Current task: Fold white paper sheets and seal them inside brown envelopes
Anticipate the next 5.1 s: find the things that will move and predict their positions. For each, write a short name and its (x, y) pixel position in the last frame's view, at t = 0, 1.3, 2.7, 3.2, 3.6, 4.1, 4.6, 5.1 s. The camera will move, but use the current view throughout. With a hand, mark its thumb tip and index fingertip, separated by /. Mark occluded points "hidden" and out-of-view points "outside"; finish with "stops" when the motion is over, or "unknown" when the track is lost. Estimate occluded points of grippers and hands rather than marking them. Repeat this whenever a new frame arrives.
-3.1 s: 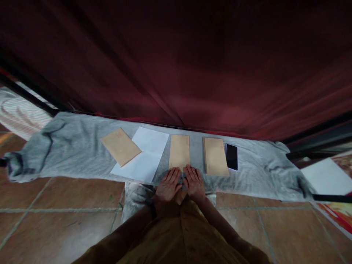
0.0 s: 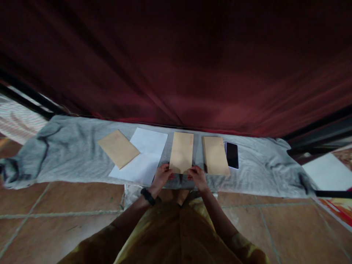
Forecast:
left hand: (175, 169)/(173, 168) (181, 186)/(186, 174) (179, 168)/(181, 166) (179, 169)/(176, 168) (175, 178)/(176, 172) (181, 188)/(184, 174) (175, 191)/(174, 175) (181, 189)/(181, 175)
right hand: (188, 169)/(189, 171) (187, 185)/(183, 174) (190, 166)/(187, 164) (186, 170)/(186, 171) unknown

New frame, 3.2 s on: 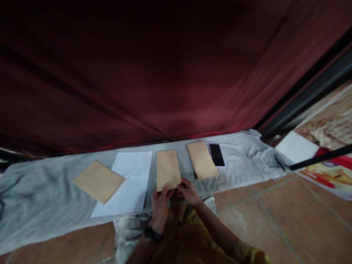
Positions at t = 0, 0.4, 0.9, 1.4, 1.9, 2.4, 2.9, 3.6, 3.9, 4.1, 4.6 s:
left hand: (168, 185)/(165, 185) (166, 195)/(166, 189) (175, 204)/(175, 188) (170, 209)/(165, 192) (176, 205)/(173, 190) (173, 207)/(171, 192) (173, 205)/(174, 191) (174, 205)/(170, 190) (174, 206)/(174, 190) (168, 206)/(175, 189) (172, 205)/(174, 189)

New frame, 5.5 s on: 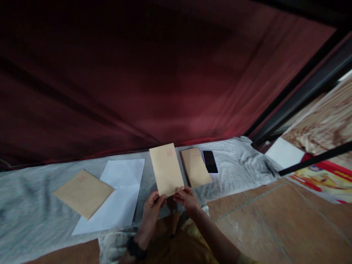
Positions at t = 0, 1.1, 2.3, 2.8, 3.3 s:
brown envelope: (166, 169) hidden (197, 163) stops
left hand: (167, 195)/(165, 195) (162, 187)/(166, 185) (197, 183)/(194, 183) (197, 181)/(193, 180) (195, 184)/(190, 172)

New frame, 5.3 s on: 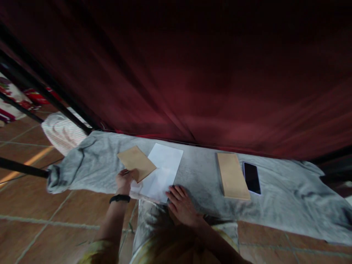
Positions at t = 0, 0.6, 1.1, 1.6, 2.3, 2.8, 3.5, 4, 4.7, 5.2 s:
brown envelope: hidden (175, 168) (139, 156) (134, 160) (127, 163) stops
white paper sheet: (159, 171) (159, 171) (164, 171) (160, 172) (183, 179) (191, 173) (206, 185) (187, 170) (186, 178) (185, 185)
right hand: (169, 204)/(166, 194) (192, 185)/(189, 182) (170, 195)/(170, 183) (171, 204)/(165, 195) (207, 209)/(194, 198) (216, 184)/(213, 187) (230, 162)/(229, 160) (216, 164)/(216, 155) (195, 191)/(191, 181) (204, 208)/(197, 201)

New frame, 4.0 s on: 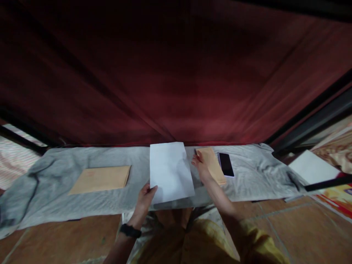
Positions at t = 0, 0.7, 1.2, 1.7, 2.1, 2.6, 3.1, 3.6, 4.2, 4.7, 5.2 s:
white paper sheet: (171, 172) (173, 175) (173, 180) (173, 172) (172, 169) (171, 167) (171, 168) (172, 167) (173, 166) (174, 166) (177, 169)
left hand: (159, 186)/(155, 188) (158, 193)/(154, 191) (150, 198)/(147, 190) (158, 192)/(157, 191) (157, 180)/(155, 185) (156, 176)/(155, 178) (156, 176)/(153, 177) (156, 175)/(153, 176) (171, 178)/(168, 169) stops
right hand: (193, 159)/(193, 151) (179, 188)/(174, 180) (189, 202)/(181, 198) (188, 185)/(187, 182) (186, 174)/(187, 175) (184, 168)/(185, 171) (185, 167)/(188, 167) (174, 177)/(175, 169) (174, 178)/(175, 169) (178, 164)/(177, 158) (181, 163)/(180, 162)

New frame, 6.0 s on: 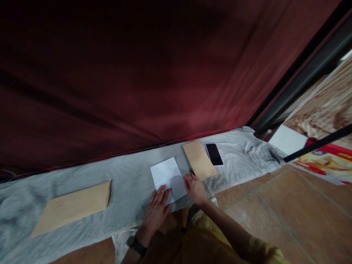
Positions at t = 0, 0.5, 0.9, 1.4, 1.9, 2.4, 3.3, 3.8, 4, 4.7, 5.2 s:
white paper sheet: (169, 180) (170, 181) (169, 182) (167, 178) (167, 176) (167, 175) (167, 175) (166, 175) (166, 175) (167, 173) (167, 172)
left hand: (169, 203)/(170, 191) (163, 205)/(170, 191) (159, 204)/(168, 192) (155, 195)/(157, 194) (156, 180)/(156, 183) (156, 174)/(154, 177) (156, 172)/(152, 174) (157, 171)/(152, 174) (155, 172)/(151, 175) (167, 190)/(165, 179) (166, 181)/(161, 171)
right hand: (185, 181)/(182, 178) (159, 181)/(154, 176) (159, 171)/(156, 165) (183, 190)/(177, 190) (179, 177)/(181, 179) (178, 173)/(182, 173) (178, 171)/(182, 170) (169, 181)/(170, 171) (169, 181)/(170, 171) (164, 179)/(164, 171) (170, 178)/(172, 167)

